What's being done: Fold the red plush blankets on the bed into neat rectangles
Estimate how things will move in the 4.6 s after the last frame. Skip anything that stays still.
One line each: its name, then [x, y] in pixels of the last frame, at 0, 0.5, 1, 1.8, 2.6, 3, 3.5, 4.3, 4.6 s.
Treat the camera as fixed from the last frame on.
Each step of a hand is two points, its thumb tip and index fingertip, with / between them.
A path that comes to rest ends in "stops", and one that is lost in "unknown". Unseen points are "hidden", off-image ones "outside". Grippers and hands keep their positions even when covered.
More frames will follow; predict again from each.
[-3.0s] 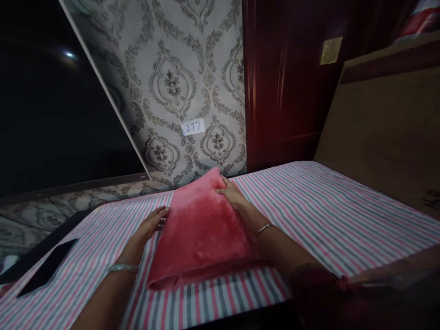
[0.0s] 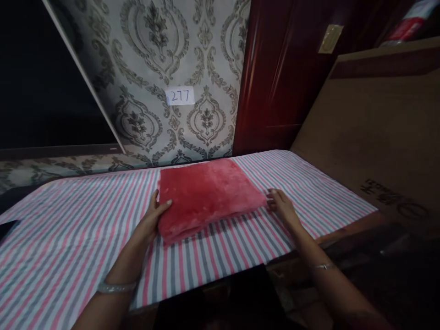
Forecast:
red plush blanket: [206, 194] [204, 192] [196, 152] [187, 195] [188, 193] [189, 194] [188, 193] [188, 195] [190, 199]
left hand: [174, 200]/[160, 189] [167, 205]/[150, 188] [128, 153]/[122, 134] [145, 226]/[131, 212] [136, 235]/[140, 219] [139, 234]/[132, 214] [144, 229]/[139, 222] [157, 229]/[159, 204] [197, 174]/[197, 172]
right hand: [269, 191]/[266, 194] [248, 188]/[249, 182] [261, 143]/[260, 135] [242, 201]/[240, 193] [240, 207]/[239, 196] [240, 208]/[239, 204] unknown

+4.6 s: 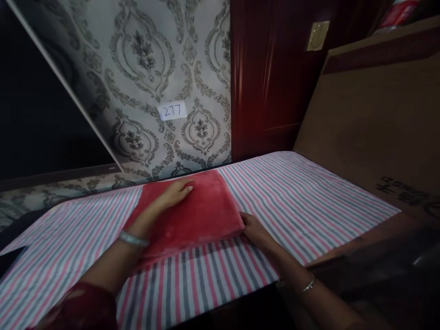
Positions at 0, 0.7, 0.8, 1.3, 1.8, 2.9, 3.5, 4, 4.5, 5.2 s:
red plush blanket: [187, 214] [186, 212] [185, 213] [184, 209] [190, 211] [191, 210] [189, 227] [184, 228] stops
left hand: [193, 187]/[195, 184] [214, 172]/[210, 176] [214, 173]/[211, 176] [230, 194]/[231, 184] [199, 226]/[200, 208] [133, 264]/[148, 238] [116, 314]/[130, 271] [177, 195]/[168, 189] [177, 198]/[168, 195] [149, 203]/[146, 205]
right hand: [235, 228]/[227, 221] [232, 229]/[221, 222] [234, 229]/[222, 222] [236, 229]/[225, 218] [244, 219]/[240, 212] [239, 235]/[229, 217] [256, 248]/[245, 231] [195, 190]/[198, 186] [199, 195]/[201, 189] [197, 193]/[199, 190]

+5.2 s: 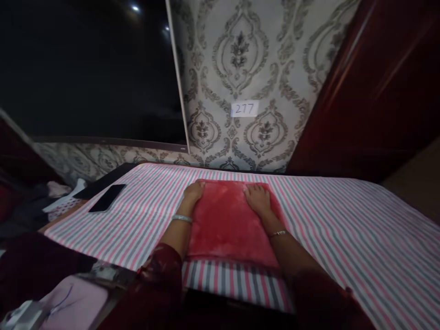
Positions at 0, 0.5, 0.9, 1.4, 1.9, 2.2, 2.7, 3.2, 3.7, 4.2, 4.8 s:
left hand: [203, 183]/[198, 183] [215, 181]/[209, 178] [211, 180]/[208, 182] [212, 178]/[207, 175] [218, 198]/[216, 188] [218, 197]/[216, 187] [217, 193]/[215, 185] [217, 192]/[216, 183] [219, 203]/[220, 189] [218, 215]/[219, 201] [217, 187]/[218, 178]
right hand: [245, 190]/[247, 187] [255, 183]/[257, 183] [256, 184]/[257, 185] [257, 183]/[259, 179] [228, 202]/[226, 192] [253, 197]/[257, 189] [251, 191]/[252, 183] [252, 187]/[252, 184] [228, 210]/[230, 196] [269, 223]/[273, 208] [228, 194]/[224, 184]

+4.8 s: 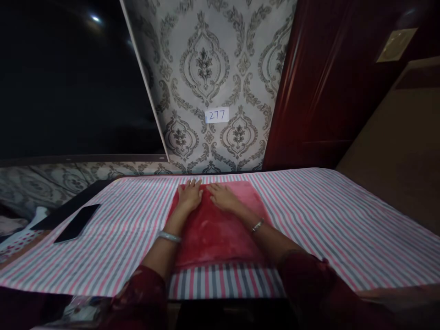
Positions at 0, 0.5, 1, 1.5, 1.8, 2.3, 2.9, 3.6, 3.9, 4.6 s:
left hand: [200, 193]/[200, 184] [201, 194]/[199, 187] [224, 204]/[220, 193] [197, 187]/[192, 181] [222, 190]/[222, 187] [189, 191]/[185, 185] [205, 217]/[204, 204] [230, 237]/[227, 217] [182, 231]/[179, 216] [227, 202]/[228, 192]
right hand: [211, 198]/[206, 188] [228, 187]/[228, 185] [224, 194]/[223, 189] [223, 194]/[223, 189] [223, 195]/[222, 189] [225, 194]/[223, 189] [236, 214]/[235, 201] [239, 224]/[234, 210] [240, 225]/[235, 210] [226, 208]/[226, 198]

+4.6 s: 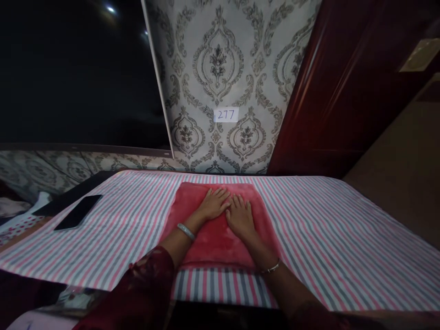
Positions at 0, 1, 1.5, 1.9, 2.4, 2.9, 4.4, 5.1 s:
red plush blanket: [219, 221] [219, 221] [219, 221] [219, 221] [219, 221] [219, 221] [221, 229] [227, 215]
left hand: [230, 203]/[231, 194] [209, 189]/[208, 187] [203, 183]/[205, 180] [224, 204]/[225, 191] [198, 227]/[198, 211] [173, 261]/[186, 243] [194, 183]/[191, 181] [180, 154]/[176, 158]
right hand: [229, 210]/[229, 199] [215, 194]/[214, 188] [244, 189]/[246, 186] [238, 200]/[237, 189] [236, 218]/[234, 205] [264, 268]/[254, 241] unknown

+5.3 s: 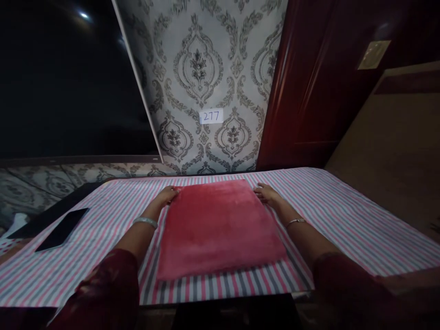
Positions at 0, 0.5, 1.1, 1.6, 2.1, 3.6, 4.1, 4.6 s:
red plush blanket: [217, 225] [215, 225] [215, 225] [215, 225] [215, 225] [218, 223] [217, 211] [218, 208]
left hand: [185, 184]/[181, 186] [219, 189]/[216, 182] [186, 189]/[183, 189] [214, 193]/[206, 186] [212, 194]/[206, 186] [184, 207]/[174, 202] [184, 192]/[181, 185] [218, 204]/[217, 192]
right hand: [252, 185]/[254, 179] [222, 188]/[221, 182] [224, 192]/[223, 185] [233, 189]/[233, 183] [234, 191]/[234, 184] [247, 195]/[250, 189] [253, 187]/[253, 178] [227, 199]/[227, 189]

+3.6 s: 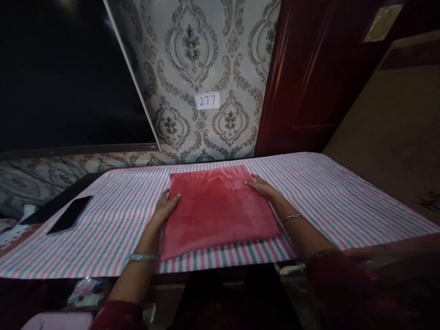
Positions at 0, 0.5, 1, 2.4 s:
red plush blanket: [215, 206] [213, 194] stops
left hand: [182, 192]/[173, 188] [181, 177]/[178, 172] [215, 189]/[213, 177] [209, 166]/[207, 159]
right hand: [243, 180]/[246, 174] [248, 171]/[249, 162] [223, 184]/[223, 174] [229, 164]/[231, 157]

